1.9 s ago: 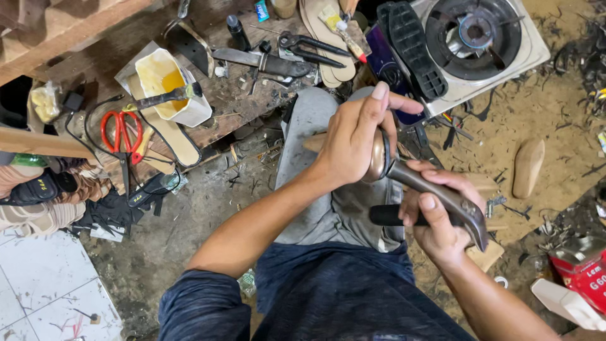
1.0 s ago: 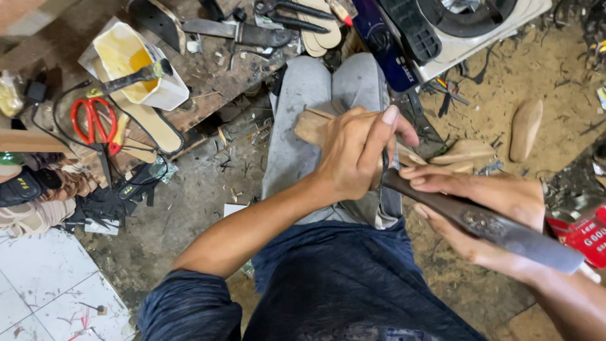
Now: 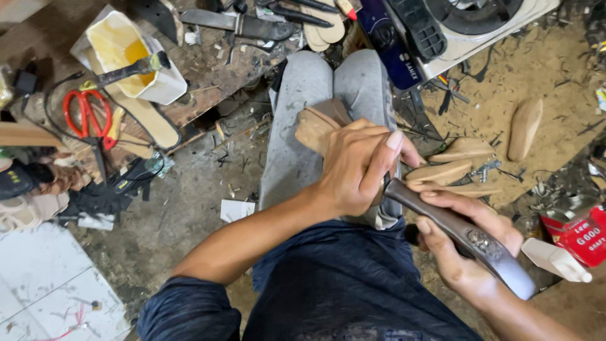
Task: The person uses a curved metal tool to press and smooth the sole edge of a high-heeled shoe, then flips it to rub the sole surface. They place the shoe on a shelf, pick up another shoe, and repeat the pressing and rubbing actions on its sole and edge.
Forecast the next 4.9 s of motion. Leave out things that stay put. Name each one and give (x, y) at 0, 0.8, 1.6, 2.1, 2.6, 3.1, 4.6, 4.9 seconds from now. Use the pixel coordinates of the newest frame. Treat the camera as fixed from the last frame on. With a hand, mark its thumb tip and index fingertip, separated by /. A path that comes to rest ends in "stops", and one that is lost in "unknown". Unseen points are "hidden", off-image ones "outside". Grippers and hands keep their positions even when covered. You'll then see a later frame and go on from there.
curved metal cobbler's hammer with black handle: (464, 237) (419, 216) (448, 269) (448, 234) (446, 220) (447, 200) (438, 175) (427, 152)
bronze shoe with black sole on a wooden last: (339, 140) (337, 153) (340, 152) (340, 150) (342, 146) (342, 151) (351, 161) (350, 161)
left hand: (395, 137)/(408, 163) (341, 154)/(323, 135) (361, 166)/(337, 155) (360, 175)/(329, 157) (361, 178)/(334, 159) (364, 181)/(342, 160) (370, 196)/(356, 178) (368, 193)/(359, 174)
right hand: (417, 215)/(427, 191) (416, 228)/(410, 203) (408, 245)/(412, 229) (413, 237)/(409, 223) (416, 218)/(412, 206) (404, 210)/(401, 195) (400, 178)/(402, 171) (392, 154)/(395, 148)

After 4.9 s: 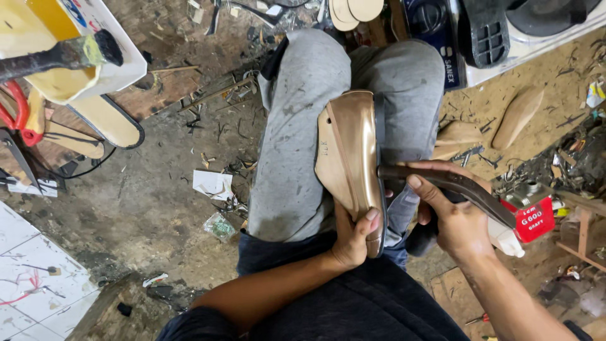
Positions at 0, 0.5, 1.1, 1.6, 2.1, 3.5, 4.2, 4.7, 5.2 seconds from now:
curved metal cobbler's hammer with black handle: (449, 183) (437, 162) (404, 193) (406, 192) (410, 192) outside outside outside (433, 291)
bronze shoe with black sole on a wooden last: (354, 166) (346, 165) outside outside outside (435, 27) (408, 64) (280, 95) (324, 200)
left hand: (373, 211)/(361, 180) (340, 185)/(371, 171) outside outside outside (438, 22)/(416, 17) (384, 106)/(403, 38) (256, 91)/(285, 62) (322, 195)/(318, 133)
right hand: (410, 180)/(412, 168) (406, 143)/(399, 129) (360, 173)/(353, 164) (359, 177)/(348, 168) (359, 177)/(348, 166) outside (550, 19)/(503, 14) (394, 245)/(386, 223) (386, 255)/(392, 245)

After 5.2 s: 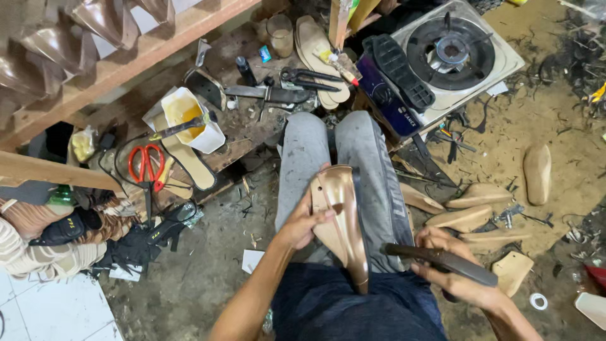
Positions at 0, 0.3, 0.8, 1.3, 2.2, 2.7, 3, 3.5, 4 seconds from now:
curved metal cobbler's hammer with black handle: (441, 260) (414, 199) (396, 180) (399, 156) (395, 143) (393, 114) (401, 137) (414, 168) (434, 158)
bronze shoe with black sole on a wooden last: (341, 222) (342, 215) (342, 211) (345, 198) (344, 195) (343, 205) (336, 184) (345, 152) (347, 157)
left hand: (336, 211)/(328, 172) (349, 173)/(350, 163) (347, 173)/(352, 164) (349, 172)/(353, 160) (348, 167)/(354, 161) (344, 166)/(352, 162) (334, 151)/(340, 142) (349, 143)/(349, 138) (360, 162)/(357, 155)
right hand: (411, 270)/(414, 259) (408, 204)/(394, 196) (391, 192)/(385, 189) (399, 176)/(392, 173) (396, 165)/(387, 161) (382, 147)/(374, 148) (397, 153)/(385, 147) (415, 173)/(399, 164) (410, 191)/(402, 175)

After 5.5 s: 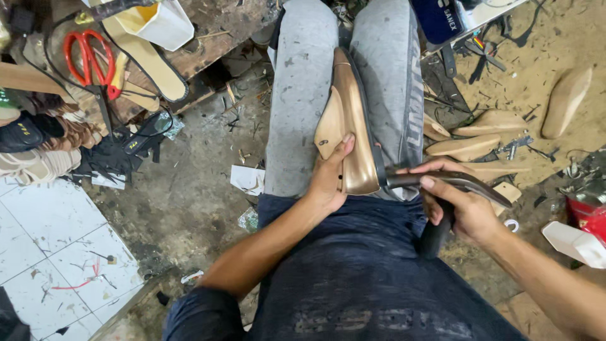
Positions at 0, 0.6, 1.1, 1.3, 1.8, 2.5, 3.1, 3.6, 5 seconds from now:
curved metal cobbler's hammer with black handle: (449, 181) (440, 172) (442, 144) (429, 141) (427, 108) (414, 33) (387, 203) (382, 199) (382, 199)
bronze shoe with black sole on a wooden last: (348, 127) (348, 122) (349, 128) (348, 130) (353, 136) (349, 136) (336, 72) (348, 64) (347, 68)
left hand: (349, 138)/(358, 133) (350, 150)/(353, 138) (351, 157)/(348, 141) (350, 160)/(348, 144) (352, 165)/(348, 150) (351, 156)/(350, 144) (337, 96)/(340, 87) (348, 92)/(348, 80) (355, 104)/(343, 89)
right hand: (430, 178)/(419, 171) (411, 169)/(405, 165) (404, 153)/(400, 149) (397, 136)/(395, 129) (402, 105)/(400, 104) (370, 57)/(373, 54) (393, 222)/(377, 206) (397, 120)/(398, 101) (386, 121)/(412, 72)

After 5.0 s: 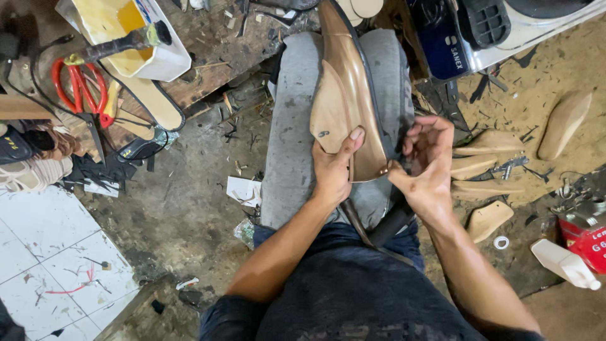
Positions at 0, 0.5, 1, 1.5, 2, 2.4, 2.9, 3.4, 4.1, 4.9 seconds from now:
bronze shoe with black sole on a wooden last: (348, 99) (348, 99) (345, 99) (343, 96) (341, 97) (322, 94) (325, 97) (337, 98) (346, 64) (348, 65)
left hand: (356, 136)/(344, 118) (355, 135)/(346, 119) (354, 133)/(342, 114) (350, 130)/(346, 117) (336, 139)/(362, 106) (327, 131)/(313, 108) (327, 136)/(314, 107) (335, 145)/(323, 113) (331, 82)/(353, 69) (347, 93)/(336, 56)
right hand: (386, 160)/(415, 115) (385, 153)/(416, 110) (383, 156)/(410, 111) (380, 114)/(406, 79) (401, 151)/(400, 143) (386, 171)/(386, 163) (377, 166)/(385, 143) (393, 132)/(390, 133) (439, 153)/(429, 167) (392, 154)/(400, 148)

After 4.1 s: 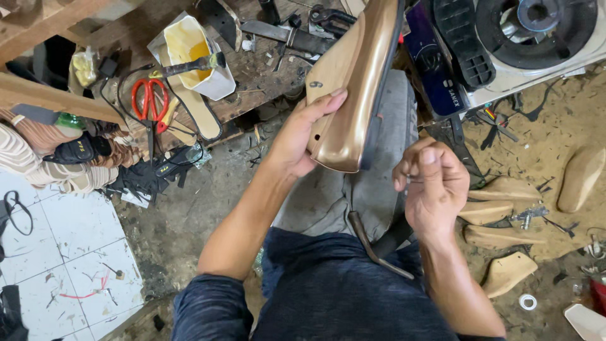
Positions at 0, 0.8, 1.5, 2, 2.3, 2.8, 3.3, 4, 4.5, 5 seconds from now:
curved metal cobbler's hammer with black handle: (384, 246) (384, 246) (384, 246) (384, 246) (384, 246) (394, 246) (485, 168) (485, 132) (442, 116) (391, 110)
bronze shoe with black sole on a wooden last: (354, 85) (354, 83) (386, 65) (368, 128) (378, 115) (368, 115) (367, 114) (365, 116) (362, 114) (352, 105)
left hand: (340, 95)/(361, 91) (351, 101)/(346, 78) (354, 139)/(349, 95) (338, 93)/(346, 67) (384, 158)/(386, 77) (362, 136)/(416, 90) (332, 98)/(319, 67) (325, 106)/(312, 87) (338, 109)/(325, 90) (336, 103)/(325, 85)
right hand: (428, 154)/(421, 168) (389, 157)/(395, 150) (354, 181)/(424, 101) (372, 186)/(415, 138) (359, 192)/(393, 141) (399, 257)/(385, 237) (449, 158)/(456, 140) (438, 132)/(435, 114) (403, 125)/(399, 97) (369, 114)/(365, 91)

